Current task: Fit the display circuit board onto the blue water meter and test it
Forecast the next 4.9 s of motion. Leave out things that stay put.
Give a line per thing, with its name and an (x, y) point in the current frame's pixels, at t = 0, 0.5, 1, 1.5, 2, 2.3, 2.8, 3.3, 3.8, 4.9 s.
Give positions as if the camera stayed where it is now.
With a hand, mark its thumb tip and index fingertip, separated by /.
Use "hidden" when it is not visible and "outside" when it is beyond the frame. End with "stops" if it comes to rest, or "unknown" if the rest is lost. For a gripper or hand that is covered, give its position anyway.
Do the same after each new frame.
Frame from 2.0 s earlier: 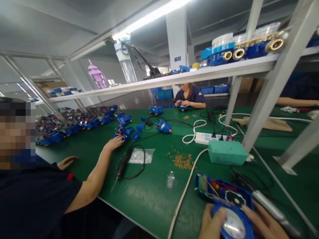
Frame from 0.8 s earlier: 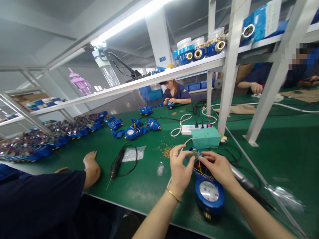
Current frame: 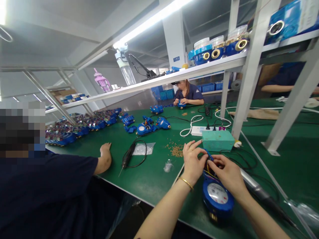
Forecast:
LCD circuit board in blue cover: (206, 156) (204, 157) (207, 156) (207, 151) (210, 151) (211, 150) (211, 150) (210, 150) (212, 151) (208, 151)
left hand: (205, 154)/(208, 155) (168, 155)/(170, 159) (177, 153)/(175, 150) (201, 149)/(202, 154) (202, 152)/(205, 162) (204, 157)/(206, 159) (206, 155)/(207, 160) (205, 151)/(205, 160) (209, 154)/(205, 162) (207, 162)/(204, 143)
right hand: (208, 160)/(209, 158) (210, 160)/(214, 158) (210, 157)/(216, 157) (211, 153)/(215, 155) (216, 157)/(220, 156) (215, 155)/(220, 156) (215, 155)/(219, 155) (216, 155)/(220, 155) (218, 156)/(223, 155) (218, 151)/(221, 149)

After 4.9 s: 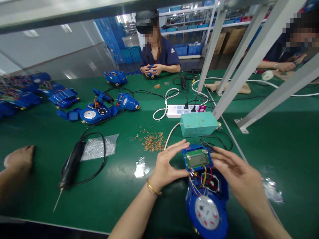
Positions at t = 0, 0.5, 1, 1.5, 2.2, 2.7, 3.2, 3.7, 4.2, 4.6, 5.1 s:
LCD circuit board in blue cover: (197, 159) (192, 156) (191, 158) (192, 158) (193, 158) (195, 159) (194, 160) (195, 161) (193, 162) (191, 161) (190, 160)
left hand: (196, 174)/(191, 147) (188, 167)/(185, 147) (187, 168)/(183, 148) (189, 170)/(183, 149) (190, 170)/(185, 150) (189, 170)/(189, 155) (189, 170)/(186, 154) (192, 172)/(186, 154) (191, 173)/(184, 152) (191, 174)/(185, 154) (192, 174)/(182, 152)
right hand: (215, 162)/(214, 152) (207, 170)/(199, 172) (199, 173)/(198, 172) (200, 174)/(200, 175) (203, 178)/(201, 182) (203, 178)/(202, 184) (199, 175)/(202, 173) (201, 170)/(200, 177) (199, 170)/(202, 179) (198, 169)/(203, 180) (196, 169)/(200, 178)

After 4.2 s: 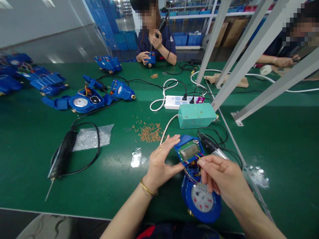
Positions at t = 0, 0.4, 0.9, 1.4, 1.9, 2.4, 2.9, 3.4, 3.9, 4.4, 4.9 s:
left hand: (188, 162)/(182, 141) (188, 163)/(183, 143) (188, 163)/(180, 141) (190, 165)/(181, 142) (195, 163)/(185, 141) (200, 162)/(187, 142) (201, 164)/(187, 143) (200, 165)/(187, 144) stops
right hand: (196, 158)/(198, 167) (195, 157)/(199, 168) (193, 157)/(196, 167) (196, 158)/(197, 166) (194, 161)/(196, 168) (197, 163)/(195, 167) (202, 162)/(200, 166) (199, 163)/(200, 168) (200, 163)/(200, 168) (199, 162)/(198, 168) (199, 165)/(198, 166)

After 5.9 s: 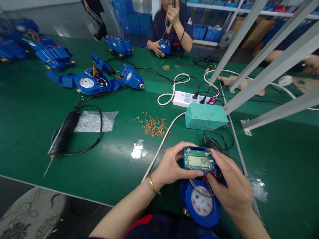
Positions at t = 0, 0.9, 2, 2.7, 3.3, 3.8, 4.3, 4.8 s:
left hand: (205, 178)/(200, 149) (211, 189)/(199, 148) (203, 172)/(195, 149) (207, 181)/(200, 151) (200, 169)/(196, 145) (205, 174)/(199, 147) (207, 177)/(203, 150) (207, 179)/(203, 151)
right hand: (208, 166)/(211, 150) (208, 168)/(208, 154) (206, 173)/(204, 147) (207, 168)/(203, 168) (222, 185)/(225, 167) (231, 179)/(228, 185) (233, 165)/(228, 172) (234, 178)/(229, 185)

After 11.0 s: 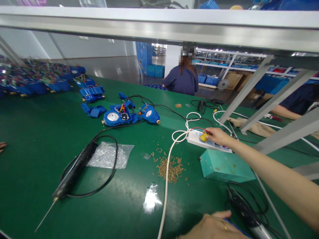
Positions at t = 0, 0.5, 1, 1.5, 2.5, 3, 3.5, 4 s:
right hand: (202, 137)/(203, 135) (198, 136)/(199, 134) outside/(279, 236) outside outside outside outside outside

